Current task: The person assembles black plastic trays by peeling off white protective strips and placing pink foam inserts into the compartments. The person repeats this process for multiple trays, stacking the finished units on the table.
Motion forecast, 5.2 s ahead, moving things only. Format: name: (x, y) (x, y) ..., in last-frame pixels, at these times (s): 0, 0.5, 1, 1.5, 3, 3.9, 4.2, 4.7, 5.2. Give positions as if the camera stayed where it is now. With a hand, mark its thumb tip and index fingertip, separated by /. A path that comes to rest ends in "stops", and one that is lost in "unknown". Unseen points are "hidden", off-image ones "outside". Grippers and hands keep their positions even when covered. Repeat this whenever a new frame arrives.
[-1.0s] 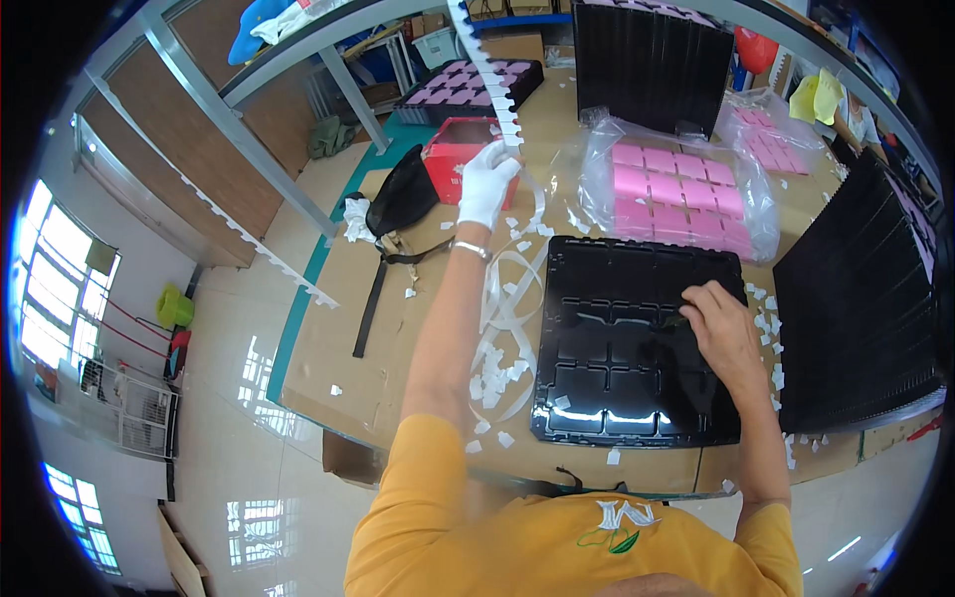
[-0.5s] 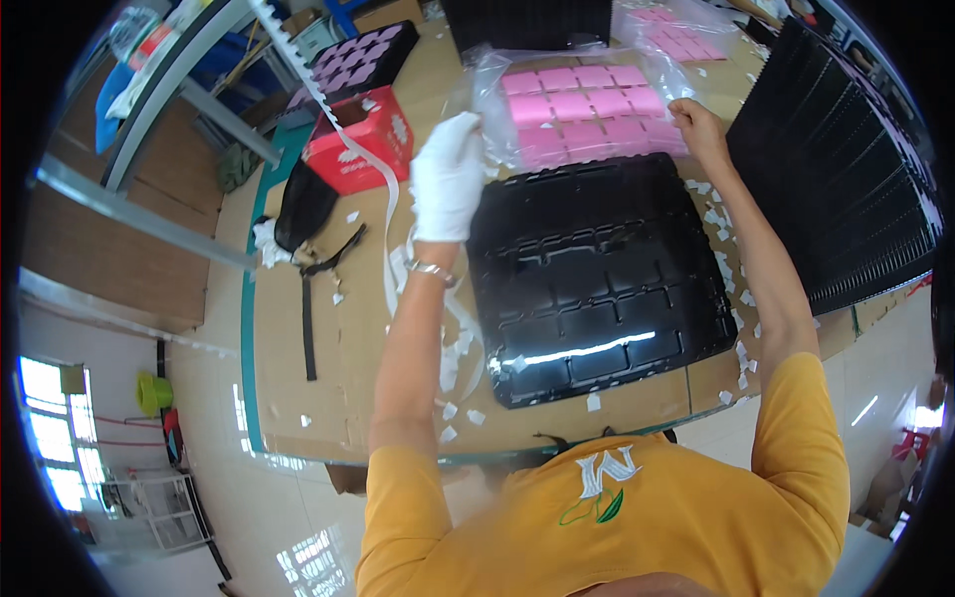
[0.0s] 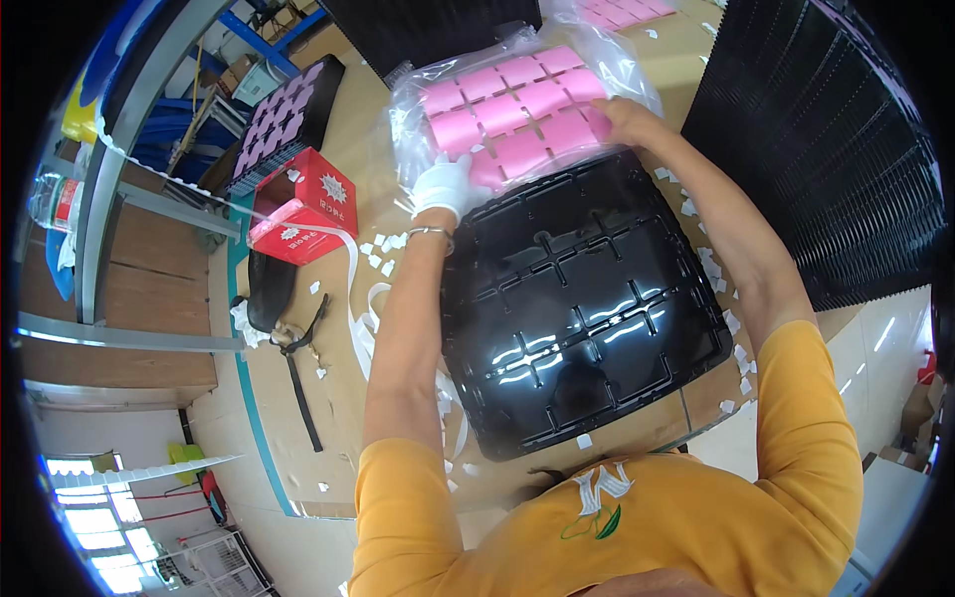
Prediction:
pink slotted foam sheet: (519, 113) (500, 118) (499, 120) (497, 101) (567, 318) (574, 316) stops
left hand: (473, 187)/(460, 161) (450, 191)/(437, 170) (450, 187)/(448, 178) (422, 153)/(426, 139) (486, 424)/(492, 414) (495, 425)/(504, 412) (495, 428)/(502, 415) (541, 454)/(499, 412) (519, 466)/(494, 426)
right hand: (598, 136)/(591, 111) (591, 131)/(572, 110) (596, 124)/(582, 117) (582, 82)/(570, 64) (715, 313)/(695, 303) (716, 318)/(698, 311) (715, 323)/(697, 315) (730, 341)/(709, 323) (724, 339)/(711, 318)

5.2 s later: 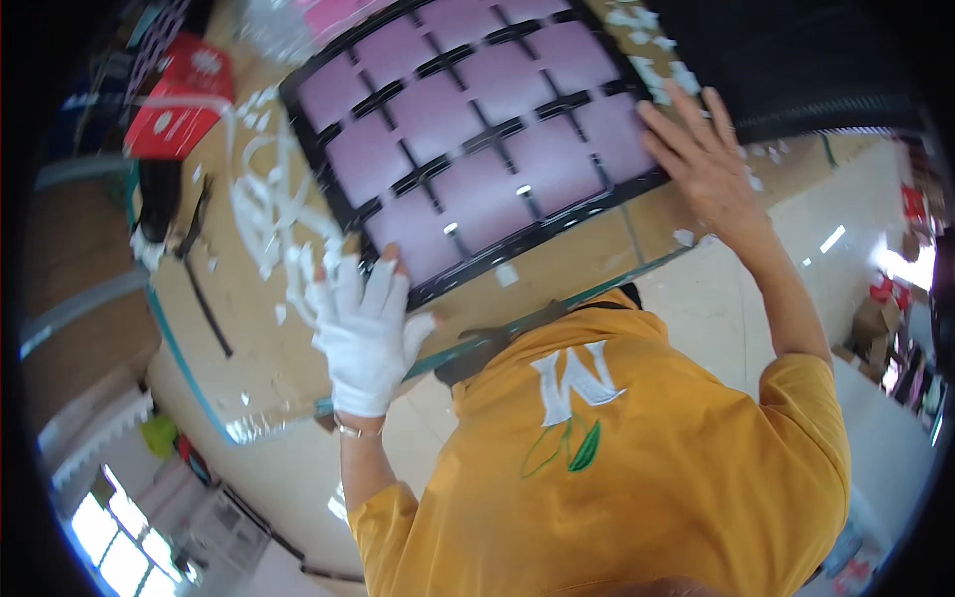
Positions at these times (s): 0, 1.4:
left hand: (435, 321)/(396, 272) (375, 108)/(345, 88)
right hand: (675, 160)/(656, 134) (518, 24)/outside

